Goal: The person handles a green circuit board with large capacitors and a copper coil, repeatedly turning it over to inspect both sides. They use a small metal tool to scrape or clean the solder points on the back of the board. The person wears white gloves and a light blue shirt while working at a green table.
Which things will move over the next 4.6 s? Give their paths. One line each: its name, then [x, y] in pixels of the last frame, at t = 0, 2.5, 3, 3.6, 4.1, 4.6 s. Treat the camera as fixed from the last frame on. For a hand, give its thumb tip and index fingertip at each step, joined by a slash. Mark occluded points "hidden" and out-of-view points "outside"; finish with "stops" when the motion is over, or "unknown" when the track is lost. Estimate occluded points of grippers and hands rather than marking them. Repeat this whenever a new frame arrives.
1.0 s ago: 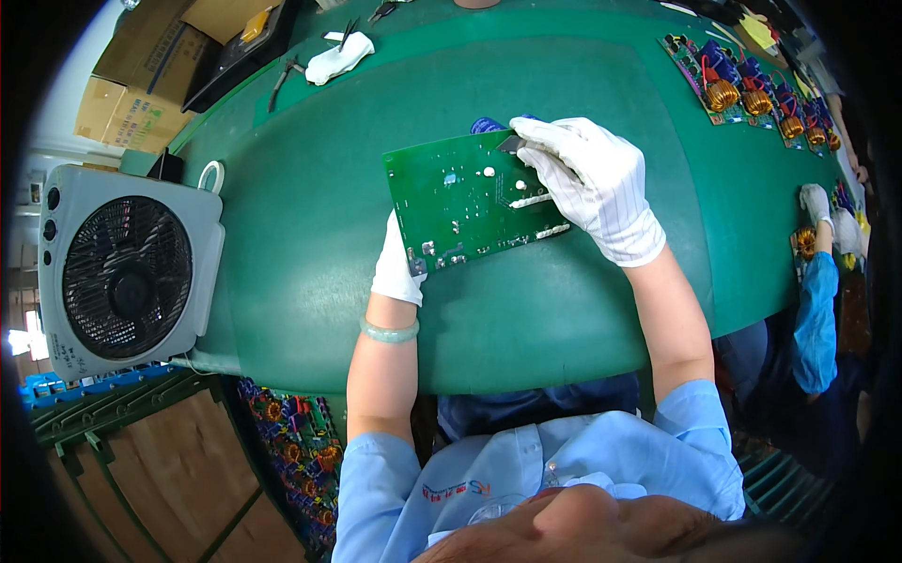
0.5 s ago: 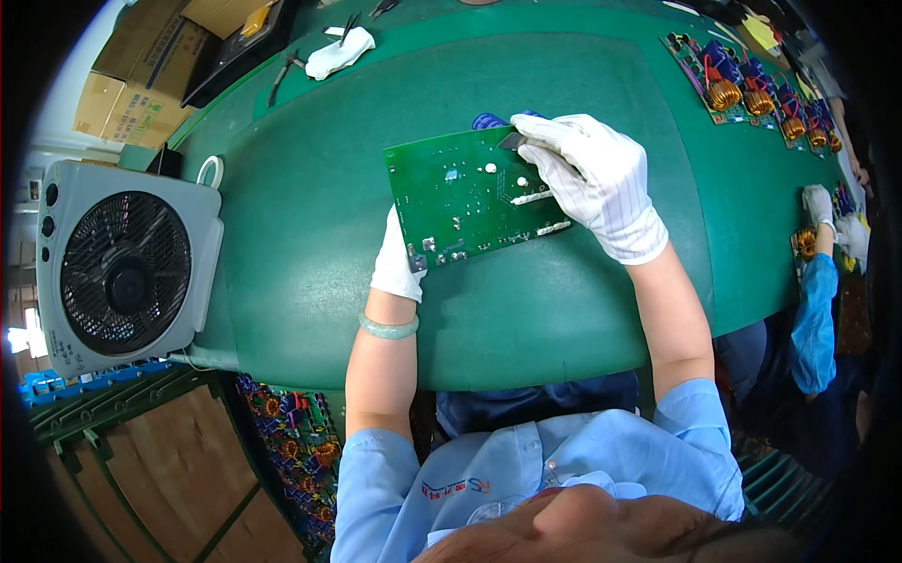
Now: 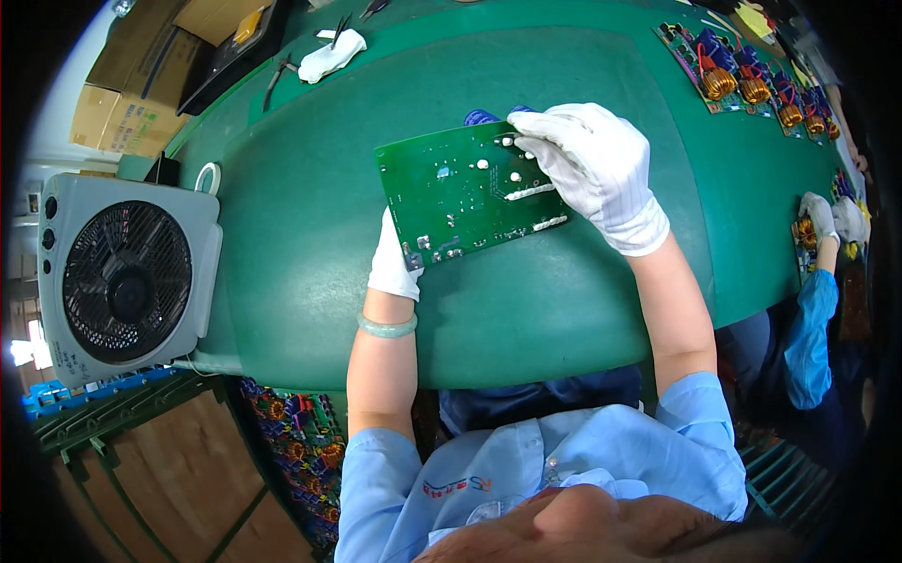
small metal scraper blade: [510, 135] [528, 139] [528, 143] [530, 146] [550, 102] [580, 77]
right hand: [530, 137]/[523, 123] [544, 141]/[552, 136] [541, 145]/[550, 137] [547, 150]/[547, 144] [558, 114]/[565, 99] [579, 100]/[576, 83]

